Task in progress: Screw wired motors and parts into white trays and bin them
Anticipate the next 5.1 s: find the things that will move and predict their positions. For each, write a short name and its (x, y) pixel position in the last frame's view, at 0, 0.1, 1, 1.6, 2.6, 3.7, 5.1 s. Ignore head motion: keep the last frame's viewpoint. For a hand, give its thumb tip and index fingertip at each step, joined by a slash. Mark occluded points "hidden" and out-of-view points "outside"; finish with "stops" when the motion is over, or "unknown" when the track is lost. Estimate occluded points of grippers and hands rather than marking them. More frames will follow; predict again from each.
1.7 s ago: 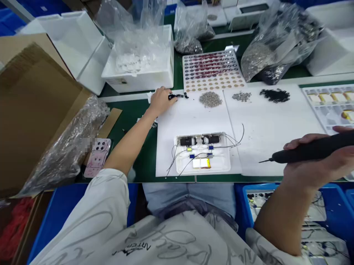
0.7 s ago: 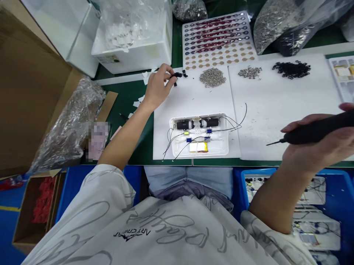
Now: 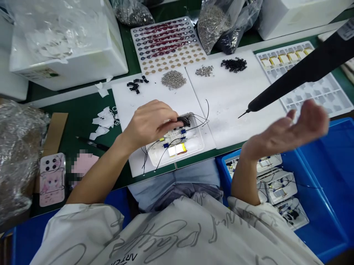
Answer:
black plastic motor clamp: hidden hidden hidden (187, 144) (183, 124) (183, 121) (182, 120)
left hand: (182, 123)/(178, 123) (185, 129)/(180, 130) (179, 134)/(173, 142) (182, 135)/(177, 135) (175, 121)/(177, 118) (178, 123)/(175, 122) (179, 123)/(176, 123)
right hand: (282, 118)/(307, 108) (243, 131)/(260, 117) (188, 141)/(181, 138) (187, 142)/(189, 142) (190, 129)/(187, 127) (186, 128)/(182, 121) (187, 127)/(182, 121)

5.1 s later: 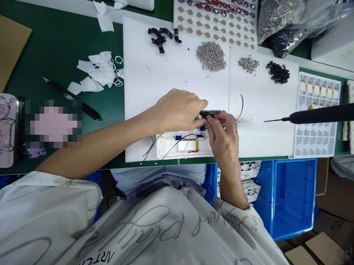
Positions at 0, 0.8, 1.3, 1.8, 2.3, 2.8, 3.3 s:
black electric screwdriver: (325, 115) (325, 115) (325, 115) (309, 62) outside outside outside
left hand: (203, 119)/(195, 115) (204, 117)/(199, 113) (205, 117)/(197, 113) (204, 117)/(196, 114) (204, 116)/(197, 113) (208, 122)/(195, 115) (253, 117)/(246, 92)
right hand: (210, 126)/(207, 117) (191, 82)/(189, 82) (236, 79)/(232, 75) unknown

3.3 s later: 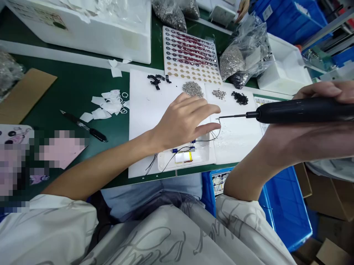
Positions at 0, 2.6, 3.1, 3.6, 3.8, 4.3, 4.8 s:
black electric screwdriver: (310, 111) hidden (251, 135) (250, 131) (249, 130) hidden hidden
left hand: (221, 128)/(216, 114) (209, 146)/(206, 147) (194, 133)/(184, 132) (193, 132)/(186, 131) (194, 132)/(187, 131) (194, 132)/(189, 130) (194, 132)/(192, 130)

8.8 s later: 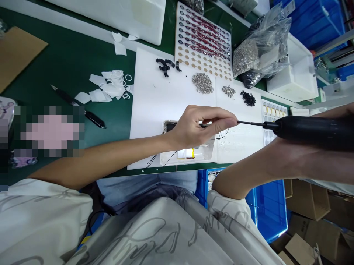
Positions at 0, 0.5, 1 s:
left hand: (239, 123)/(237, 127) (242, 113)/(238, 125) (204, 127)/(197, 124)

